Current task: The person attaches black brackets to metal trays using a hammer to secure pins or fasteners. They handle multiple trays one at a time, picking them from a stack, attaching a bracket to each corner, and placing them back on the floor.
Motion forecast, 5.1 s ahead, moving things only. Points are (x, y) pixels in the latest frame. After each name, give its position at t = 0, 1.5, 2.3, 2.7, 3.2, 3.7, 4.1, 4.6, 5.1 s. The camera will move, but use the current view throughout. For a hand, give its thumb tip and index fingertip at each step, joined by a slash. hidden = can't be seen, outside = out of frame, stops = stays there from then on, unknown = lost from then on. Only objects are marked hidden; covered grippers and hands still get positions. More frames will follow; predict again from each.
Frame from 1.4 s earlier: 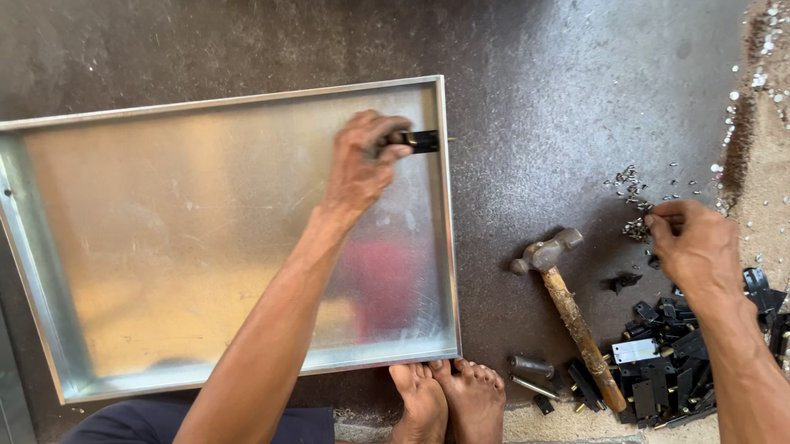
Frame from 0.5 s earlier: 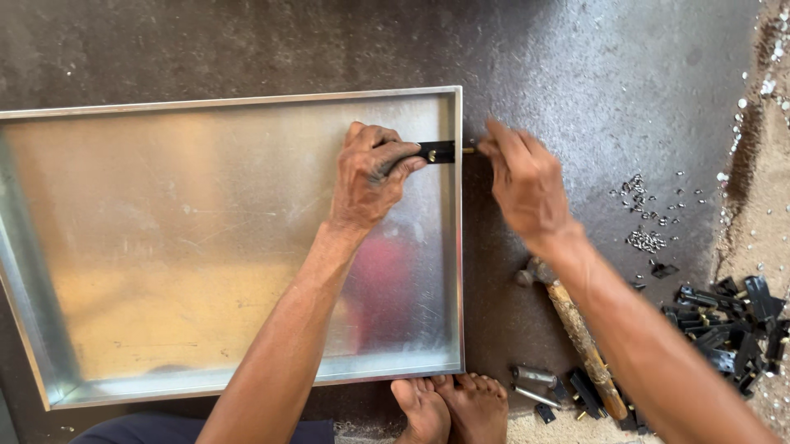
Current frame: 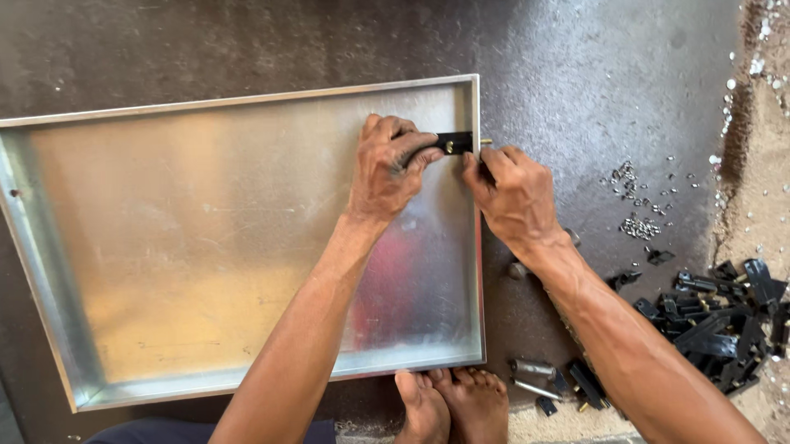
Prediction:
wooden-handled ball-peen hammer: hidden (540, 202) (630, 267) (587, 264) outside (593, 212) (608, 243) (585, 273) (564, 212)
black bracket with brass pin: (452, 144) (452, 197) (547, 296) stops
thin steel punch: (537, 390) (537, 390) (519, 266) (500, 137) (515, 147) (514, 153) (640, 321) stops
thick dark metal cylinder: (533, 368) (533, 368) (533, 368) (533, 368) (533, 368) (533, 368) (516, 258) (494, 125) (501, 105)
left hand: (441, 152)/(434, 134) (449, 154)/(443, 148) (553, 384)/(566, 383) (498, 117)/(505, 101) (496, 126)/(504, 109) (492, 104)/(504, 88) (540, 303)/(539, 274) (475, 114)/(491, 86) (487, 117)/(500, 94)
right hand: (467, 157)/(484, 166) (545, 253)/(544, 276) (626, 314)/(614, 338) (593, 320)/(585, 347) (747, 355)/(697, 327) (610, 277)/(604, 305) (612, 292)/(608, 320) (588, 318)/(580, 348) (574, 269)/(565, 287)

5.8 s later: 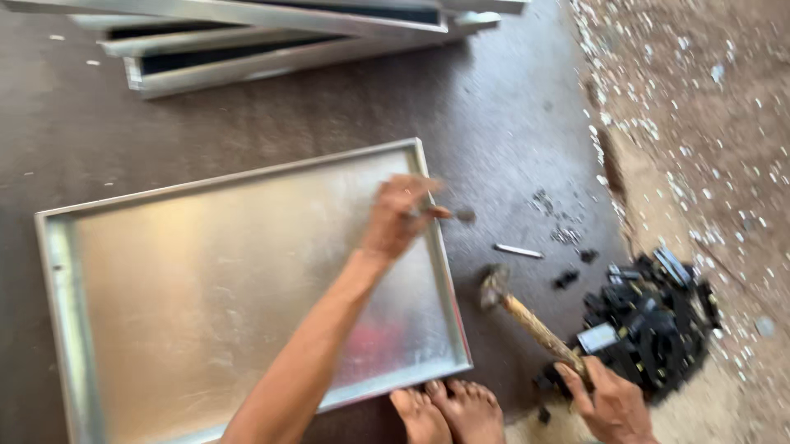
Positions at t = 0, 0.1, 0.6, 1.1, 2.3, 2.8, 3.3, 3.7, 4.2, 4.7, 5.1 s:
shallow metal tray: (253, 296) (253, 296) (253, 296) (239, 309) (263, 268) (264, 258) (189, 233) (255, 273) (212, 284) (278, 273) (266, 290)
wooden-handled ball-peen hammer: (541, 333) (555, 350) (561, 359) (561, 359) (560, 329) (522, 307) (499, 291) (499, 291) (499, 291) (499, 291) (469, 286)
black bracket with brass pin: (419, 186) (419, 185) (374, 163) stops
thick dark metal cylinder: (457, 215) (579, 279) stops
left hand: (433, 210)/(433, 185) (429, 206)/(420, 180) (366, 297)/(347, 305) (332, 377)/(318, 384) (361, 173)/(345, 145) (406, 345)/(398, 338) (296, 191)/(286, 197) (394, 366)/(378, 367) (354, 345)/(336, 338) (403, 362)/(389, 361) (381, 156)/(351, 114)
right hand: (567, 376)/(581, 375) (585, 381)/(599, 375) (562, 216)/(565, 214) (418, 215)/(424, 201) (580, 354)/(604, 343) (533, 285)/(540, 271) (391, 168)/(396, 161) (491, 236)/(492, 224) (410, 202)/(409, 183) (551, 316)/(575, 290) (554, 319)/(557, 309)

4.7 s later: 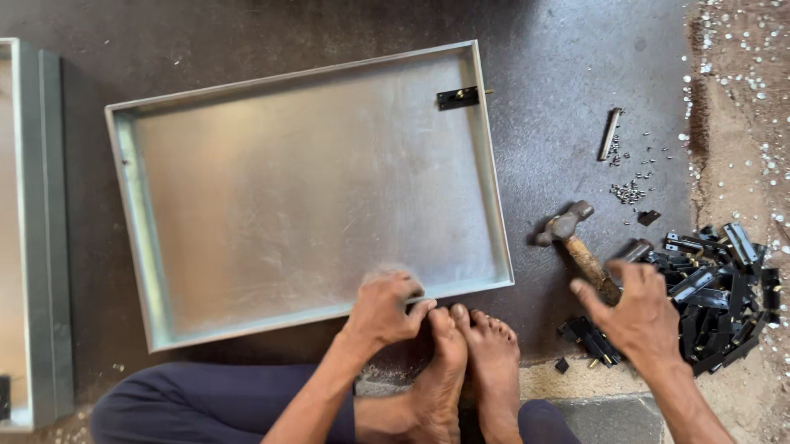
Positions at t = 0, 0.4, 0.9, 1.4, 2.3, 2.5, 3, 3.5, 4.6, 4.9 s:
shallow metal tray: (315, 195) (303, 207) (313, 207) (313, 203) (318, 208) (315, 207) (324, 213) (308, 205) (244, 179) (259, 140)
wooden-handled ball-peen hammer: (592, 271) (592, 244) (511, 194) (535, 179) (631, 127) (501, 180) (530, 233) (566, 223) (551, 227) (551, 227)
left hand: (428, 303)/(414, 299) (444, 91)/(424, 36) (461, 118)/(437, 60) (459, 113)/(436, 71) (457, 117)/(441, 40) (455, 116)/(437, 44) (458, 113)/(441, 43) (448, 164)/(432, 153) (187, 279)/(192, 259) (400, 257)/(377, 236)
right hand: (584, 287)/(615, 266) (596, 285)/(597, 279) (533, 232)/(534, 264) (544, 222)/(539, 253) (588, 207)/(565, 220) (531, 216)/(521, 247) (545, 274)/(534, 289) (582, 263)/(598, 254) (359, 278)/(355, 271) (645, 218)/(642, 207)

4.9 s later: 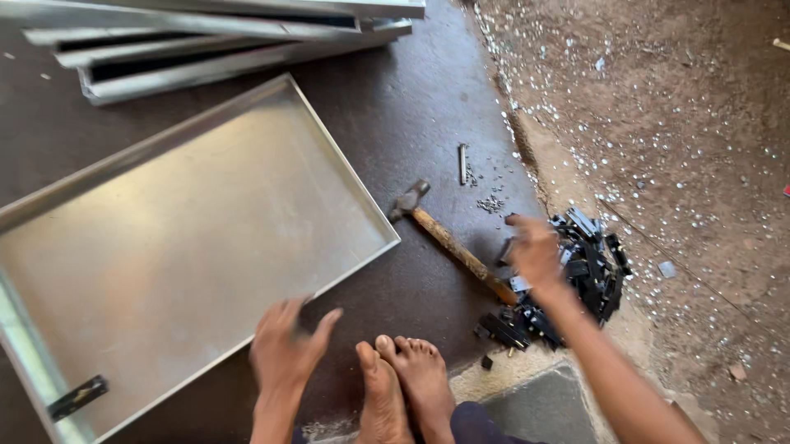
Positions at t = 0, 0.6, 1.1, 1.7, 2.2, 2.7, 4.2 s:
wooden-handled ball-peen hammer: (457, 249) (457, 249) (457, 249) (457, 249) (457, 249) (457, 249) (404, 254)
black bracket with brass pin: hidden (429, 266) (332, 271) (317, 267) (326, 256) (340, 246) (352, 239)
left hand: (331, 318)/(305, 306) (414, 299)/(401, 272) (332, 287)/(323, 269) (316, 273)/(312, 258) (329, 264)/(330, 252) (342, 258)/(333, 247) (350, 246)/(347, 243)
right hand: (515, 224)/(510, 216) (451, 270)/(449, 257) (491, 220)/(493, 212) (431, 230)/(431, 224) (363, 241)/(359, 231) (365, 256)/(373, 253) (428, 280)/(441, 298)

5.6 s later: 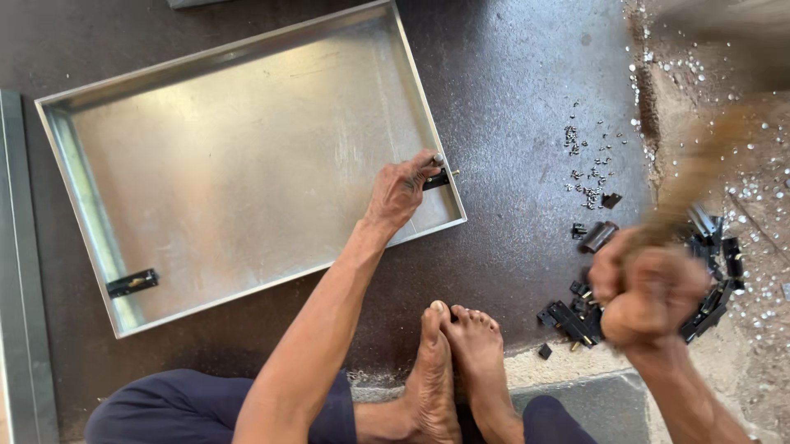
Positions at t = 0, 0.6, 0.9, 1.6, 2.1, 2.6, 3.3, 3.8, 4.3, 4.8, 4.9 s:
wooden-handled ball-peen hammer: (691, 173) (535, 217) (659, 270) (544, 253) (642, 176) (747, 198) (595, 277) (595, 277) (595, 277) (578, 277) (578, 275)
black bracket with brass pin: (433, 180) (433, 180) (433, 180) (433, 180) (433, 180) (433, 180) (454, 172) (448, 159) stops
thin steel punch: (436, 162) (423, 145) (479, 303) stops
thick dark metal cylinder: (597, 237) (597, 237) (592, 236) (415, 145) (437, 161) (440, 158) (520, 263) stops
left hand: (431, 167)/(437, 151) (433, 157)/(436, 147) (604, 217)/(580, 208) (430, 148)/(431, 133) (435, 168)/(442, 148) (435, 167)/(441, 149) (446, 180)/(433, 168) (432, 258)/(400, 193) (420, 180)/(392, 179) (434, 234)/(422, 225) (432, 235)/(422, 224)
right hand: (652, 269)/(611, 288) (547, 253)/(549, 273) (653, 317)/(635, 345) (556, 300)/(555, 328) (636, 269)/(613, 287) (638, 254)/(598, 261) (608, 232)/(611, 222) (587, 192)/(593, 187) (443, 173)/(443, 163) (585, 304)/(615, 294) (593, 303)/(618, 298)

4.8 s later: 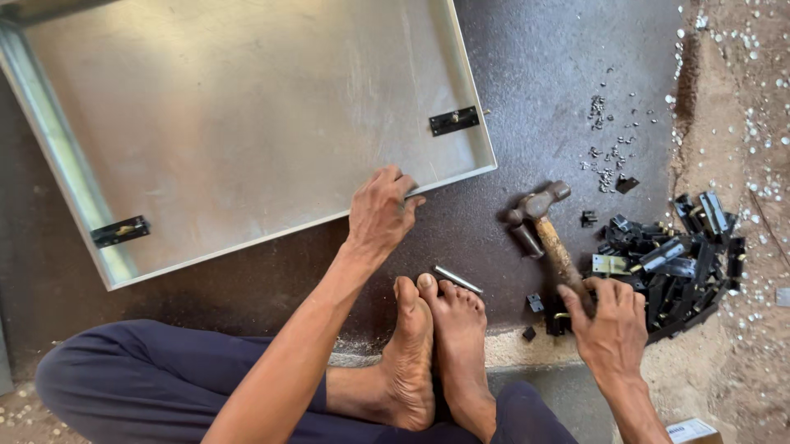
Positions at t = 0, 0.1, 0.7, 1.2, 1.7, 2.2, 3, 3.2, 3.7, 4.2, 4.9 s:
shallow metal tray: (241, 92) (239, 98) (232, 102) (232, 109) (222, 91) (222, 91) (222, 91) (222, 91) (222, 91) (96, 190) outside
wooden-handled ball-peen hammer: (563, 265) (563, 263) (472, 203) (492, 204) (538, 194) (599, 208) (677, 230) (531, 225) (539, 220) (539, 220) hidden
left hand: (422, 202)/(411, 191) (420, 203)/(411, 191) (419, 200)/(414, 192) (420, 202)/(415, 194) (429, 112)/(415, 109) (431, 125)/(420, 111) (428, 116)/(428, 102) (444, 122)/(425, 93) (423, 117)/(405, 137) (123, 247)/(121, 244) outside
right hand: (562, 294)/(594, 287) (571, 294)/(596, 292) (500, 251)/(500, 272) (511, 256)/(509, 281) (535, 261)/(523, 276) (525, 254)/(517, 260) (586, 232)/(546, 245) (527, 272)/(523, 284) (451, 206)/(458, 175) (350, 251)/(342, 236) outside

